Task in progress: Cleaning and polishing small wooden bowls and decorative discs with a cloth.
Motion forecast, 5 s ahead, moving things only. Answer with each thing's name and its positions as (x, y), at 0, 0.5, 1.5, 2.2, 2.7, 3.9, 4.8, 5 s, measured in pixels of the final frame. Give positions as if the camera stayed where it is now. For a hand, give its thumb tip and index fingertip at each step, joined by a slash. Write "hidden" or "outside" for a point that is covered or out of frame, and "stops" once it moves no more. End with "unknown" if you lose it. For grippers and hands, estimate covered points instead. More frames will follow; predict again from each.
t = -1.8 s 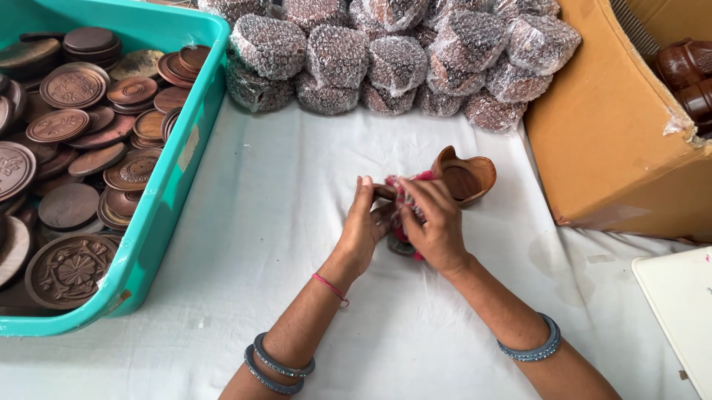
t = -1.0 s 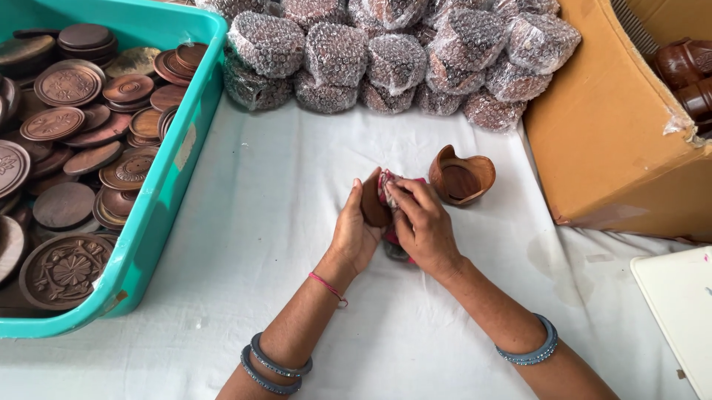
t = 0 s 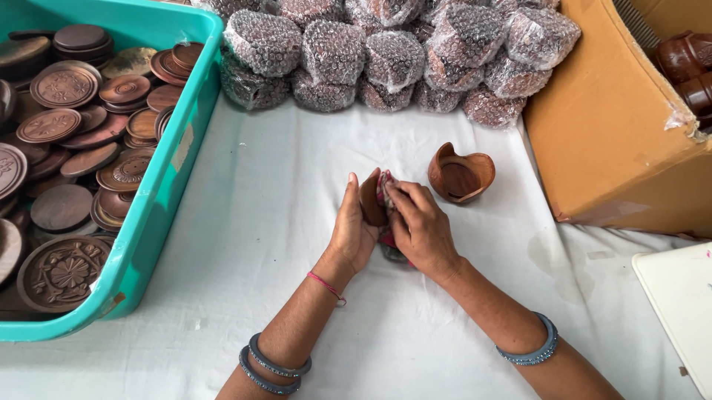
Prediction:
small plain wooden disc: (372, 198) (369, 198) (385, 206) (394, 198) (397, 188) (373, 202) (380, 201) (369, 197)
pink patterned cloth: (390, 213) (389, 217) (400, 217) (415, 211) (419, 211) (384, 215) (383, 227) (386, 227)
left hand: (348, 176)/(382, 171) (345, 176)/(379, 173) (378, 184)/(395, 195) (379, 190)/(379, 191) (383, 196)/(379, 195) (355, 181)/(385, 173) (361, 179)/(385, 168) (348, 175)/(375, 165)
right hand: (391, 214)/(385, 189) (390, 216)/(385, 191) (398, 198)/(395, 177) (412, 190)/(407, 181) (418, 185)/(412, 180) (380, 221)/(372, 194) (385, 228)/(374, 203) (387, 228)/(377, 213)

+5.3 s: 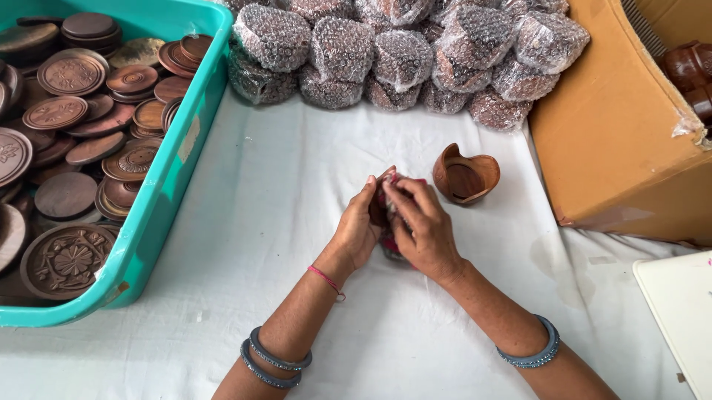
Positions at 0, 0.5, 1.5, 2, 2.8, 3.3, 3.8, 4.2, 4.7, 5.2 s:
small plain wooden disc: (382, 196) (377, 188) (385, 192) (395, 178) (381, 166) (460, 160) (465, 172) (464, 178) stops
pink patterned cloth: (393, 217) (402, 216) (410, 221) (413, 220) (402, 229) (394, 255) (393, 253) (403, 240) (393, 231) (390, 234)
left hand: (368, 177)/(396, 172) (382, 192)/(385, 180) (390, 187)/(381, 179) (384, 188)/(383, 186) (365, 174)/(364, 171) (450, 147)/(447, 137) (447, 164)/(446, 151) (343, 143)/(328, 150) (132, 93)/(124, 91) (150, 133)/(134, 91)
right hand: (395, 213)/(386, 186) (406, 211)/(397, 192) (408, 194)/(401, 177) (414, 188)/(408, 186) (400, 199)/(395, 196) (388, 228)/(390, 218) (388, 227)/(385, 218) (392, 213)/(390, 199) (383, 213)/(384, 197) (380, 217)/(380, 199)

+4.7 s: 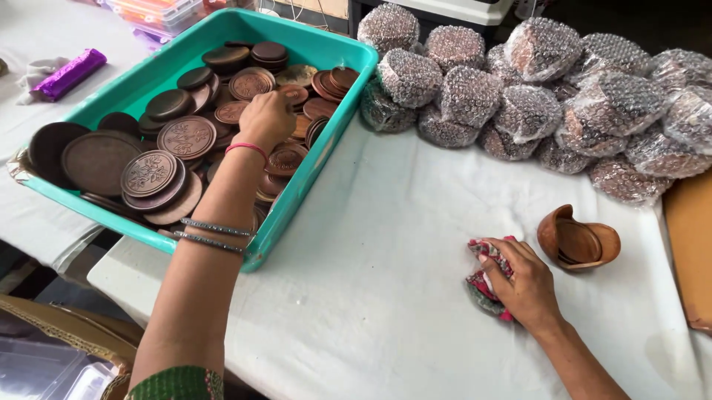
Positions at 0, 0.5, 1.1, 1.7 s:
left hand: (293, 113)/(287, 110) (293, 144)/(290, 110) (299, 146)/(307, 112) (298, 138)/(297, 73)

